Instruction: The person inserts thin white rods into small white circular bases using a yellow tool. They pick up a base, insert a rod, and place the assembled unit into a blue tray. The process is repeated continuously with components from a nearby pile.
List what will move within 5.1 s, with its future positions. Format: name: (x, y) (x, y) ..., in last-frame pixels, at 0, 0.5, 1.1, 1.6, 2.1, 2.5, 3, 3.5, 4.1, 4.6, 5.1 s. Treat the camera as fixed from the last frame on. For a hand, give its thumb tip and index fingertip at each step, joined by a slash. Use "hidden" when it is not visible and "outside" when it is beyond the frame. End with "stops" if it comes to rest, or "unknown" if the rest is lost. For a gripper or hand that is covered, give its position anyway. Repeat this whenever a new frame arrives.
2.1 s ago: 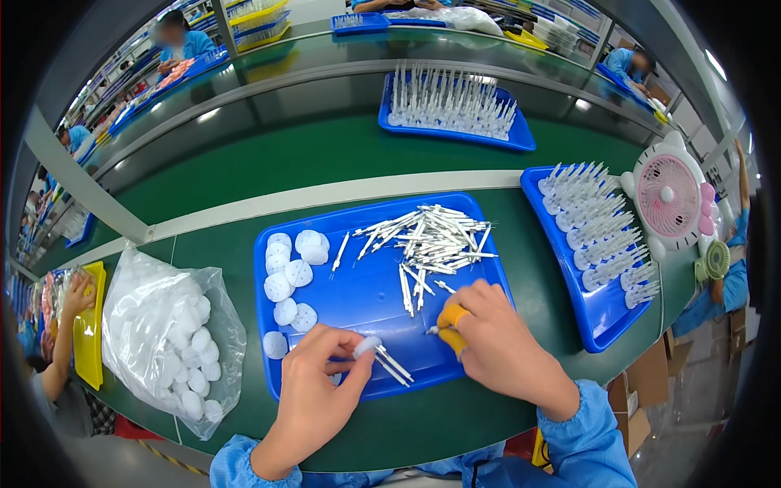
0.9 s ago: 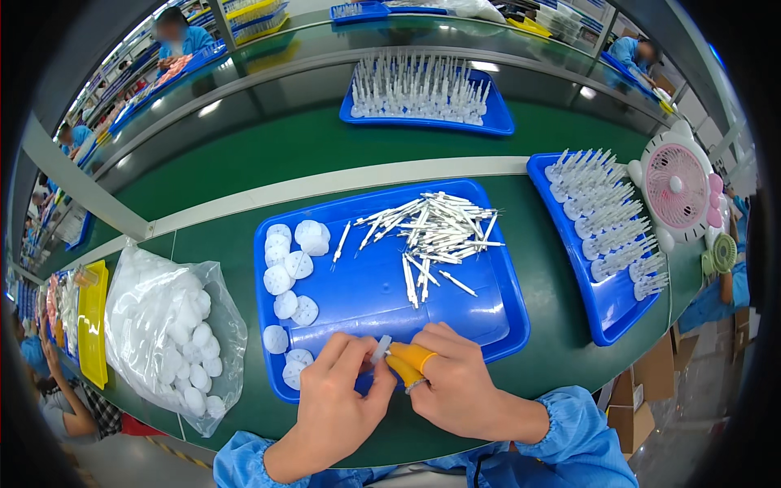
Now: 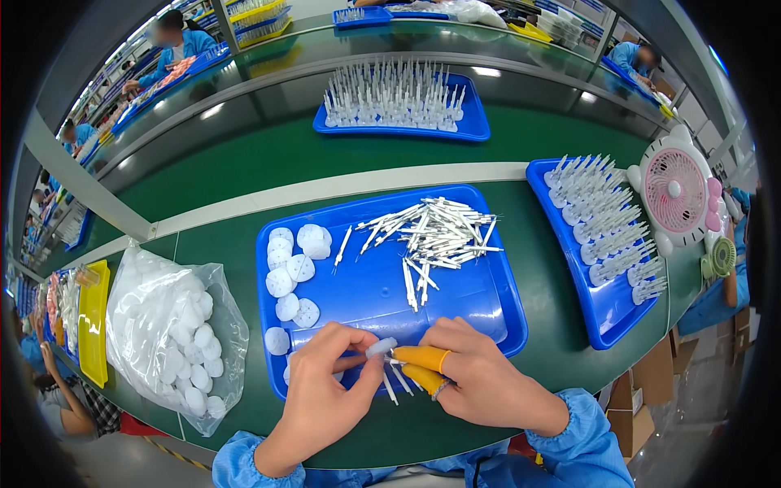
thin white rod: (398, 361) (396, 345) (389, 351) hidden hidden hidden hidden hidden hidden hidden hidden
left hand: (375, 357)/(373, 346) (377, 354)/(367, 347) (379, 361)/(371, 350) (388, 364)/(372, 320) (389, 368)/(370, 320) (388, 370)/(371, 317) (397, 376)/(380, 324) (401, 380)/(389, 327) (403, 378)/(389, 322) (401, 377)/(387, 321) (399, 375)/(382, 317)
right hand: (438, 378)/(398, 353) (432, 376)/(409, 350) (424, 377)/(399, 354) (428, 376)/(405, 342) (436, 386)/(406, 349) (441, 390)/(409, 354) (439, 381)/(411, 349) (438, 386)/(407, 356) (442, 377)/(409, 352) (439, 390)/(407, 366) (441, 392)/(412, 372)

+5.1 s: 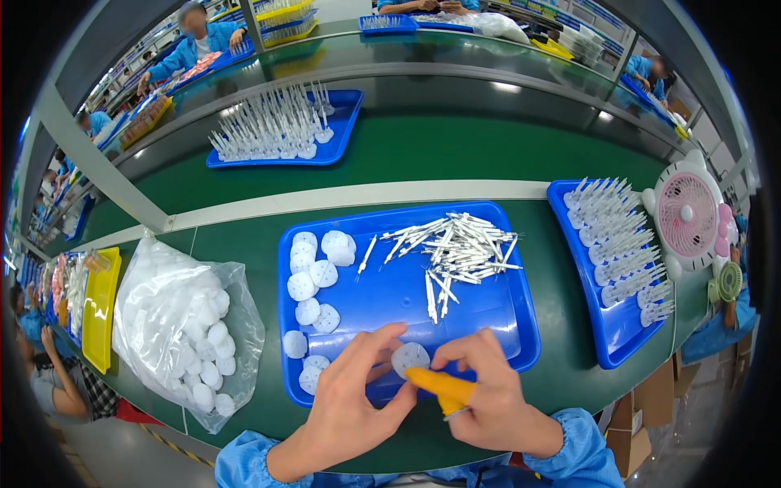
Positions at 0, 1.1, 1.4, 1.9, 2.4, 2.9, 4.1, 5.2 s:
white round plastic base: (410, 360) (500, 396) (504, 399) (623, 337) (629, 332) (648, 316) stops
white round plastic base: hidden (349, 377) (349, 377) (349, 377) (349, 377) (349, 377) (348, 376) (403, 347)
thin white rod: hidden hidden hidden hidden hidden hidden (463, 302) (417, 358)
left hand: (414, 385)/(403, 327) (394, 389)/(402, 426) (442, 425)/(448, 424) (409, 400)/(397, 413) (457, 394)/(451, 424) (423, 403)/(421, 438) (350, 384)/(341, 365) (403, 354)/(401, 342)
right hand: (453, 403)/(428, 382) (521, 397)/(518, 377) (521, 399)/(519, 382) (633, 341)/(636, 329) (644, 296)/(650, 285) (559, 355)/(569, 335) (484, 319)/(481, 306) (445, 389)/(432, 358)

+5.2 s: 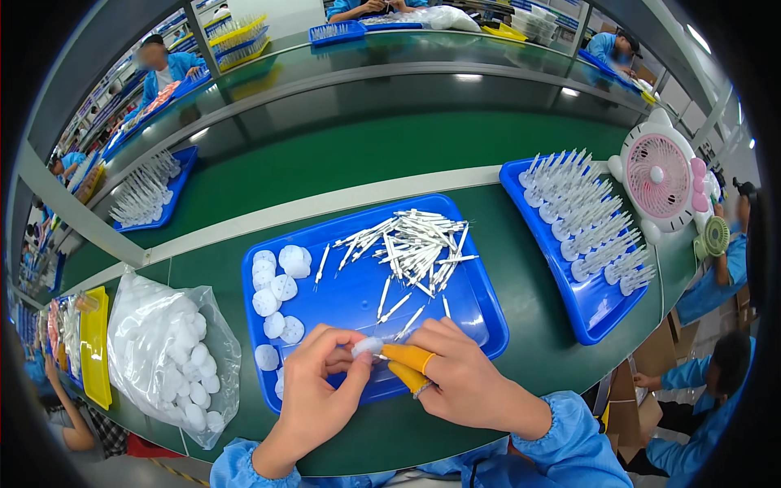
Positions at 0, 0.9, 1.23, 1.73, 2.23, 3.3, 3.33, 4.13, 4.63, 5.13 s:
white round plastic base: (367, 348) (369, 357) (353, 343) (358, 345) (365, 349) (346, 341) (347, 342) (364, 350) (366, 352) (352, 349)
thin white rod: (382, 357) (379, 361) (375, 363) (386, 371) hidden (371, 366) (370, 368) hidden hidden (372, 379)
thin white rod: (411, 321) (411, 321) (411, 321) (380, 356) (382, 350) (374, 361) (374, 365) hidden hidden (379, 370)
thin white rod: hidden hidden hidden hidden (417, 315) (394, 333) (392, 336) (376, 355) (375, 356) (382, 365)
thin white rod: (447, 307) (447, 307) (447, 307) (447, 307) (447, 307) (447, 307) (447, 307) (447, 307) (447, 307) (445, 328)
left hand: (368, 355)/(365, 343) (372, 368)/(365, 358) (356, 356)/(349, 344) (356, 354)/(354, 342) (364, 360)/(356, 352) (348, 353)/(345, 341) (349, 354)/(347, 342) (367, 361)/(356, 354) (365, 364)/(358, 350) (357, 356)/(351, 346)
right hand: (416, 385)/(396, 356) (405, 383)/(388, 365) (423, 374)/(400, 355) (415, 377)/(389, 352) (419, 372)/(389, 348) (423, 346)/(408, 331) (422, 352)/(402, 333) (406, 383)/(386, 360) (410, 371)/(386, 353) (467, 334)/(454, 327)

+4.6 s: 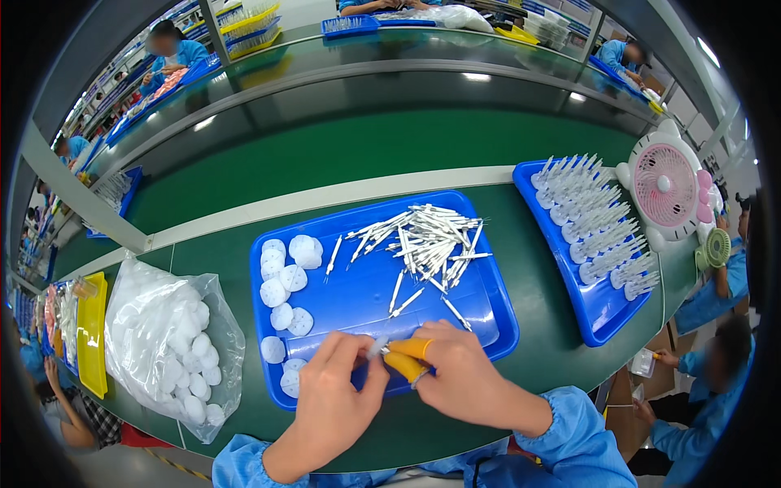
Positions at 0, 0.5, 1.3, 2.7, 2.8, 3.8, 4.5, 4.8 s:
white round plastic base: (377, 346) (362, 343) (374, 346) (376, 352) (376, 351) (385, 357) (390, 359) (391, 362)
thin white rod: (386, 351) (392, 361) (405, 370) hidden hidden hidden hidden hidden
thin white rod: (456, 314) (457, 324) (395, 352) hidden hidden hidden hidden hidden
left hand: (375, 358)/(368, 345) (367, 350)/(361, 340) (374, 359)/(374, 344) (390, 371)/(373, 327) (390, 371)/(372, 327) (395, 376)/(379, 331) (398, 379)/(384, 331) (401, 380)/(388, 333)
right hand: (419, 367)/(397, 348) (477, 332)/(464, 324) (441, 373)/(407, 347) (431, 387)/(400, 355) (433, 387)/(400, 356) (438, 382)/(408, 352) (432, 386)/(404, 360) (433, 383)/(409, 359)

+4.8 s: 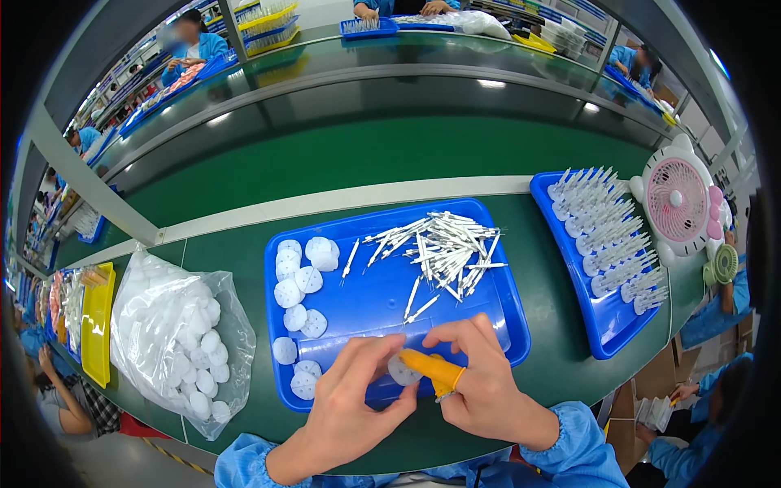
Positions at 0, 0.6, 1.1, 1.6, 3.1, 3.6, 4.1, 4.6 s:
white round plastic base: (303, 386) (303, 386) (303, 386) (303, 386) (333, 370) (379, 352) (381, 345) (386, 350)
thin white rod: (423, 309) (423, 309) (423, 309) (423, 309) (421, 312) (409, 347) (398, 355) (397, 355)
left hand: (412, 386)/(402, 338) (411, 383)/(399, 335) (410, 386)/(396, 333) (407, 384)/(395, 333) (329, 383)/(330, 356) (380, 360)/(378, 343) (381, 355)/(379, 341) (387, 362)/(380, 354)
right hand: (443, 389)/(422, 365) (447, 398)/(416, 371) (449, 401)/(418, 373) (444, 402)/(408, 377) (439, 329)/(429, 311) (438, 377)/(417, 339) (431, 385)/(410, 358) (419, 382)/(400, 356)

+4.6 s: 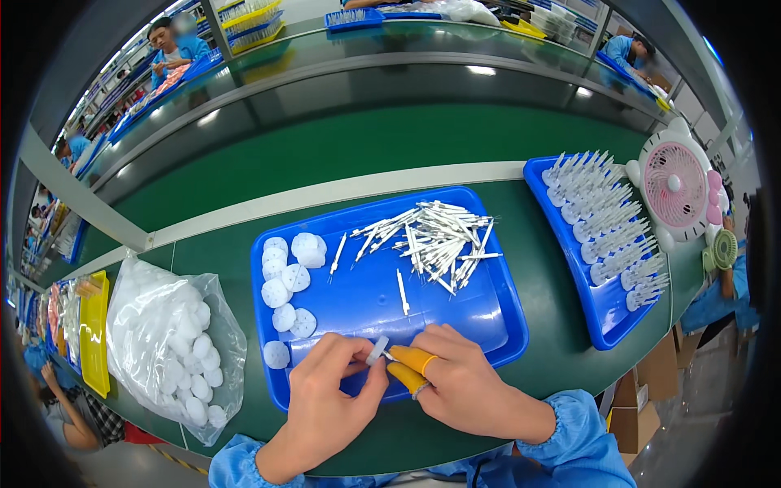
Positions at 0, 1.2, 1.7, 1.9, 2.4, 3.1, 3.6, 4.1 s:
thin white rod: (388, 355) (393, 384) (397, 376) (399, 373) (397, 373) (395, 374) (397, 393) hidden
thin white rod: (402, 292) (384, 362) (384, 360) (386, 352) (383, 357) (398, 368) (407, 388) hidden
thin white rod: hidden hidden hidden hidden hidden (467, 257) (401, 370) (395, 355)
right hand: (413, 381)/(393, 354) (427, 387)/(399, 363) (428, 391)/(404, 362) (428, 380)/(406, 355) (418, 383)/(392, 358) (485, 271)/(484, 268) (440, 387)/(409, 365) (430, 380)/(404, 352)

